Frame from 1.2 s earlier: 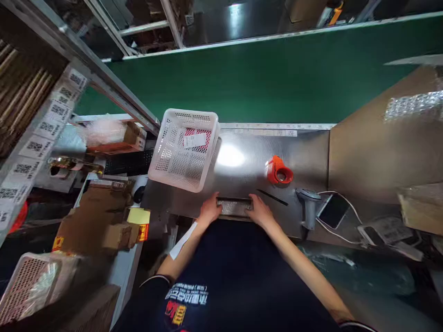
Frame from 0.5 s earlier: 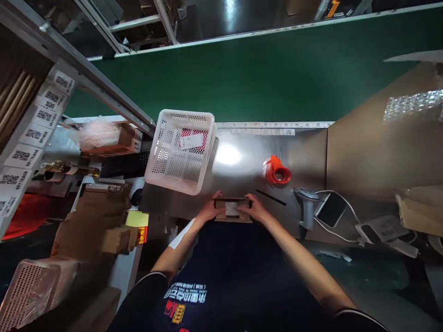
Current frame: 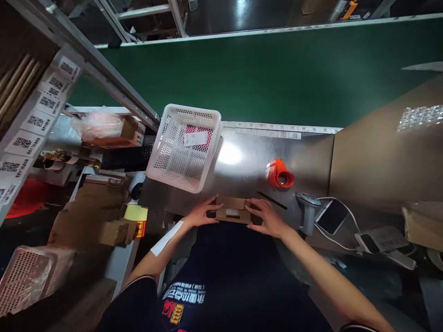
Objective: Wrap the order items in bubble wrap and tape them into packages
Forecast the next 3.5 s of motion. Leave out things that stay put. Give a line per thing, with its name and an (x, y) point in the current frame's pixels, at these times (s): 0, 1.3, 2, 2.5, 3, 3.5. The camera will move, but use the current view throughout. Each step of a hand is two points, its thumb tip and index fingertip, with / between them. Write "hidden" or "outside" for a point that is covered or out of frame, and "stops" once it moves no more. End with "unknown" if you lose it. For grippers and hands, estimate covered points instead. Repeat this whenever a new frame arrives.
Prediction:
small brown cardboard box: (233, 210) hidden (222, 207) (221, 207) (220, 204) (222, 203)
orange tape dispenser: (280, 175) (231, 208) (234, 214) (234, 214) (229, 211) (226, 212)
right hand: (249, 224)/(243, 208) (238, 217)/(242, 216) (237, 224)/(246, 221) (236, 221)/(243, 221) (231, 216)/(244, 218) (227, 216)/(242, 218)

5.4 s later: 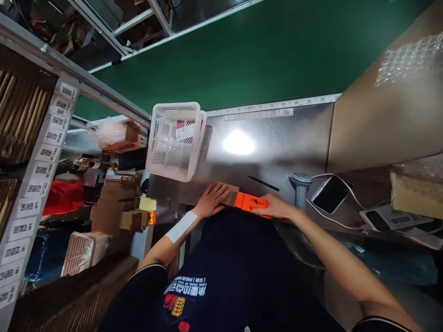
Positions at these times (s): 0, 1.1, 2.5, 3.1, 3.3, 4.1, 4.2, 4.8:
small brown cardboard box: (228, 195) (236, 193) (229, 181) (216, 186) stops
orange tape dispenser: (252, 204) (269, 175) (268, 158) stops
white shipping label: (185, 132) (185, 132) (174, 126) (241, 196) (245, 215) (234, 200) (236, 192) (236, 186)
left hand: (223, 208)/(229, 193) (243, 200)/(244, 201) (167, 127)/(167, 132) (217, 187)/(219, 185) (223, 204)/(222, 202) (232, 199)/(230, 200) (226, 190)/(224, 193) (214, 198)/(218, 197)
right hand: (256, 212)/(266, 213) (265, 177)/(276, 177) (237, 178)/(238, 174) (227, 183)/(231, 189) (230, 201)/(238, 208) (237, 203)/(228, 203) (245, 200)/(242, 202) (240, 171)/(247, 169)

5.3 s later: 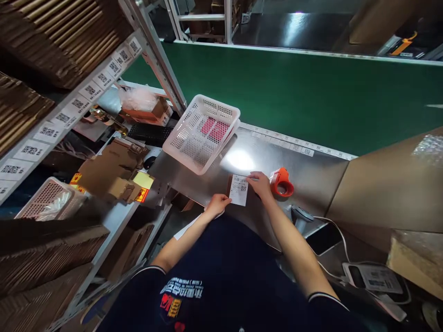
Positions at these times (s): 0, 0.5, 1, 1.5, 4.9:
right hand: (246, 177)/(247, 178) (245, 178)/(244, 178) (234, 206)/(229, 195) (233, 180)/(236, 167) unknown

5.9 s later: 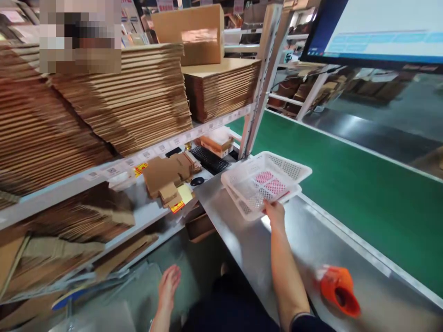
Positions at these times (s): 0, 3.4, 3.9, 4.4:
gray barcode scanner: hidden (305, 213) (294, 210) (286, 192)
red and white product box: hidden (271, 180) (271, 179) (247, 173)
left hand: (173, 270)/(174, 268) (251, 183)/(249, 181) (280, 176)/(281, 172) (245, 171)/(241, 168)

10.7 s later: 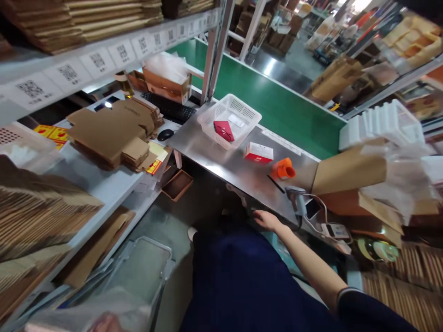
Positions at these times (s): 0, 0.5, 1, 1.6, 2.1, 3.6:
red and white product box: (259, 152) (263, 149) (286, 136) (282, 140) stops
bubble wrap sheet: hidden hidden (233, 184) (247, 172) (241, 178) (236, 181)

